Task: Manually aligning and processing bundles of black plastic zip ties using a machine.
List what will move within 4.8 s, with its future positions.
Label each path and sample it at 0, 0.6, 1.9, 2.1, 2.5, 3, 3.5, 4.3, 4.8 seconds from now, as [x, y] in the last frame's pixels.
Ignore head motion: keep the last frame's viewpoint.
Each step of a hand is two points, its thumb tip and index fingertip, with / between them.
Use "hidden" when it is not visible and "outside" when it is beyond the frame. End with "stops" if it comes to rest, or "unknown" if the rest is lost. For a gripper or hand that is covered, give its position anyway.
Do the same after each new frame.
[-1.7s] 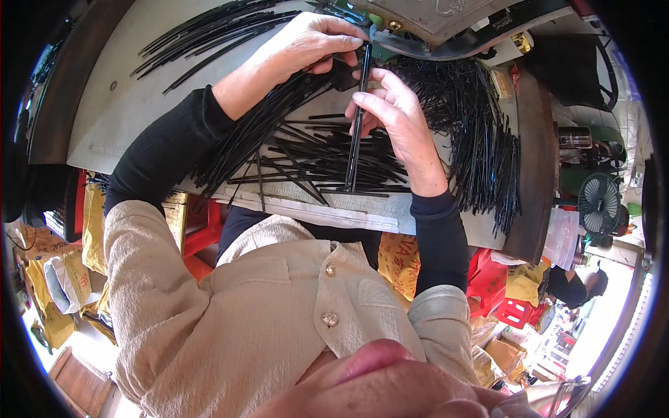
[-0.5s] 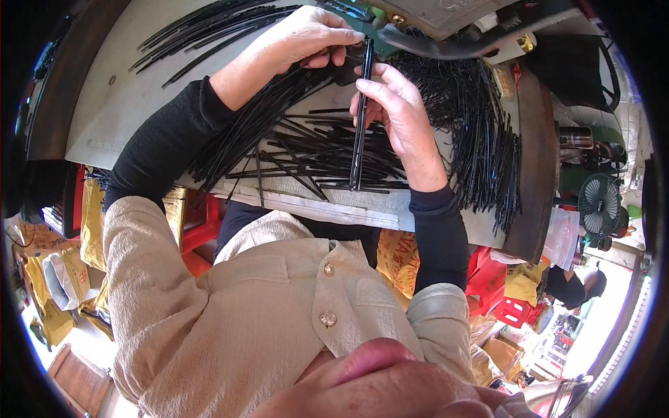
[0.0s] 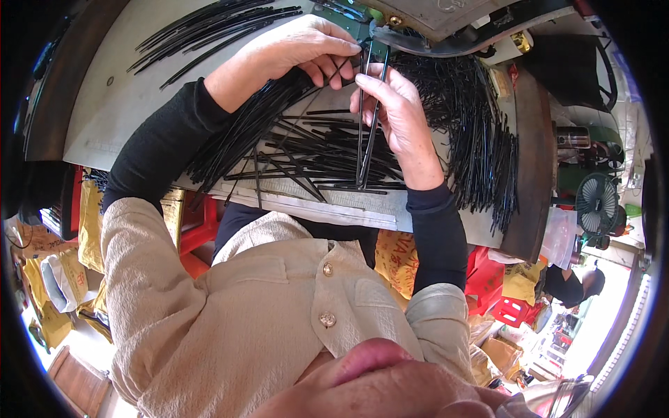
folded black rib assembly: [369, 117] [369, 112] [377, 117] [392, 108] [416, 132] hidden hidden hidden hidden
long thin black rod: [313, 102] [310, 108] [305, 116] [384, 123] [422, 141] hidden hidden hidden hidden
short black strut: hidden hidden hidden hidden hidden [339, 108] [340, 98] [339, 70] [332, 61]
thin black hooked wire: hidden hidden hidden hidden hidden hidden [440, 109] [381, 90] [379, 72]
left hand: [364, 46]/[355, 62] [363, 44]/[352, 64] [363, 44]/[347, 61] [363, 44]/[352, 57] [366, 72]/[353, 81] [341, 104]/[340, 95] [348, 96]/[351, 84] [361, 68]/[351, 66] [354, 59]/[349, 58]
right hand: [365, 74]/[358, 76] [366, 66]/[357, 68] [372, 62]/[361, 65] [378, 64]/[363, 70] [416, 104]/[398, 107] [472, 130]/[476, 119] [443, 107]/[444, 100] [389, 95]/[390, 91] [379, 79]/[373, 79]

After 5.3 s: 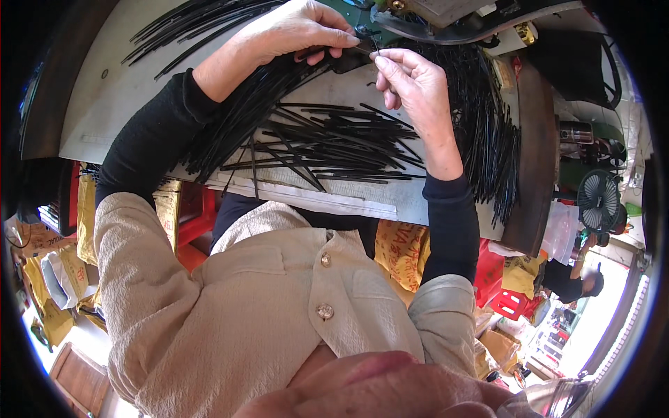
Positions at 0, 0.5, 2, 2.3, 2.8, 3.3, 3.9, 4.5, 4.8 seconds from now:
short black strut: [330, 44] [329, 39] [350, 52] [365, 80] [411, 97] [380, 108] stops
thin black hooked wire: [378, 53] [377, 52] [404, 44] [393, 48] [394, 50] [361, 49] [367, 48] stops
black jointed rib: hidden hidden hidden hidden [252, 19] [299, 40] [309, 41] stops
left hand: [353, 40]/[347, 39] [347, 35]/[344, 37] [363, 46]/[356, 50] [342, 44]/[330, 43] [260, 15]/[252, 15] [331, 36]/[325, 25] [341, 40]/[335, 24] [340, 44]/[336, 28] [342, 42]/[335, 41]
right hand: [381, 60]/[372, 60] [380, 59]/[371, 59] [416, 47]/[408, 41] [415, 46]/[401, 44] [413, 44]/[396, 41] [358, 57]/[345, 56] [363, 56]/[350, 55] stops

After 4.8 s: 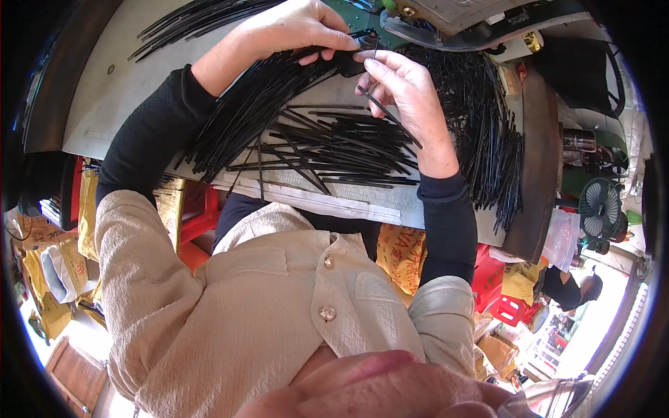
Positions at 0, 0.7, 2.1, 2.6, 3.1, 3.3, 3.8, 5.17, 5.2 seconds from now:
short black strut: [390, 116] [374, 84] hidden hidden hidden hidden hidden hidden hidden
black jointed rib: [316, 48] [349, 56] [372, 27] [373, 29] [373, 32] [377, 35] [378, 68] [363, 111] [363, 111]
left hand: [350, 45]/[342, 44] [353, 70]/[338, 74] [348, 20]/[337, 30] [349, 21]/[333, 31] [349, 20]/[329, 35] [354, 21]/[331, 38] [318, 55]/[305, 45] [367, 30]/[371, 37] [368, 28]/[372, 36]
right hand: [371, 62]/[357, 62] [361, 77]/[353, 77] [426, 48]/[413, 42] [426, 48]/[413, 44] [422, 49]/[412, 46] [425, 47]/[423, 41] [379, 79]/[379, 68] [366, 72]/[355, 61] [367, 70]/[356, 59]

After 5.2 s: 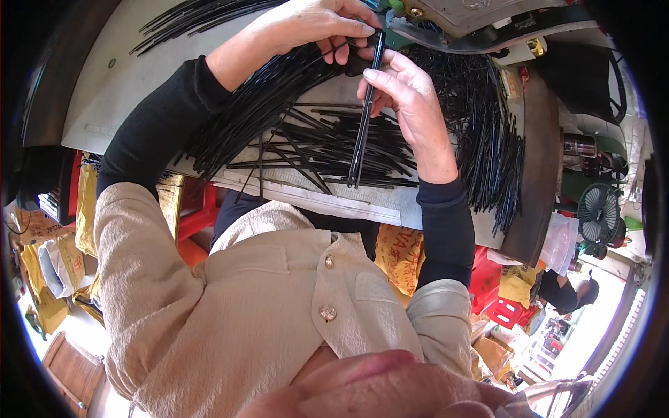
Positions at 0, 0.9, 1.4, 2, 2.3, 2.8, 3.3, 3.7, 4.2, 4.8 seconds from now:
black jointed rib: [366, 111] [373, 109] [370, 110] [370, 104] [373, 106] [382, 115] hidden hidden hidden hidden
long thin black rod: [305, 71] [305, 86] [307, 106] [307, 101] [303, 96] [364, 130] hidden hidden hidden hidden
short black strut: hidden hidden hidden hidden hidden hidden [343, 106] [344, 97] [341, 92] [345, 85]
left hand: [373, 28]/[377, 36] [375, 26]/[360, 44] [371, 35]/[362, 54] [374, 32]/[358, 53] [371, 31]/[354, 51] [381, 49]/[357, 60] [346, 102]/[342, 92] [348, 94]/[345, 84] [350, 88]/[354, 81] [361, 81]/[362, 76]
right hand: [371, 70]/[360, 58] [383, 58]/[374, 59] [376, 55]/[372, 51] [377, 50]/[371, 49] [378, 49]/[372, 50] [388, 60]/[374, 64] [474, 112]/[481, 103] [426, 112]/[428, 108] [424, 111]/[427, 108] [428, 104]/[427, 99]

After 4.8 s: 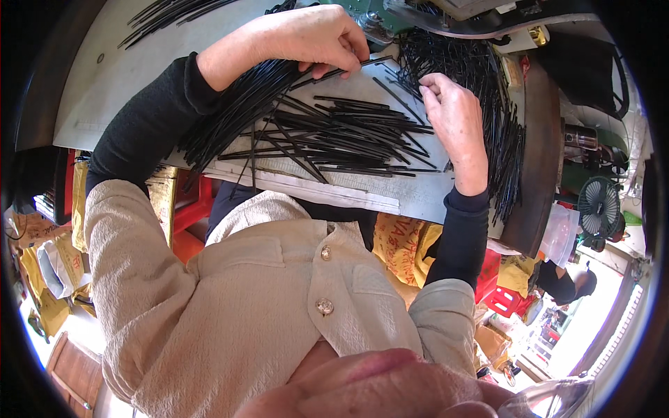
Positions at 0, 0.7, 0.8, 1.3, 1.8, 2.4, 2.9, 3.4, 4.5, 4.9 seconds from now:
short black strut: [341, 70] [343, 46] [345, 43] [338, 34] [336, 35] [332, 30] stops
thin black hooked wire: [418, 85] [391, 64] [385, 58] [389, 48] [393, 45] [389, 39] stops
left hand: [357, 66]/[359, 61] [371, 38]/[357, 43] [373, 36]/[359, 42] [366, 30]/[357, 33] [357, 31]/[348, 37] [353, 22]/[341, 33] stops
right hand: [428, 89]/[426, 85] [398, 71]/[388, 65] [391, 66]/[378, 58] [397, 63]/[385, 55] [399, 57]/[387, 47] [396, 47]/[382, 41] unknown

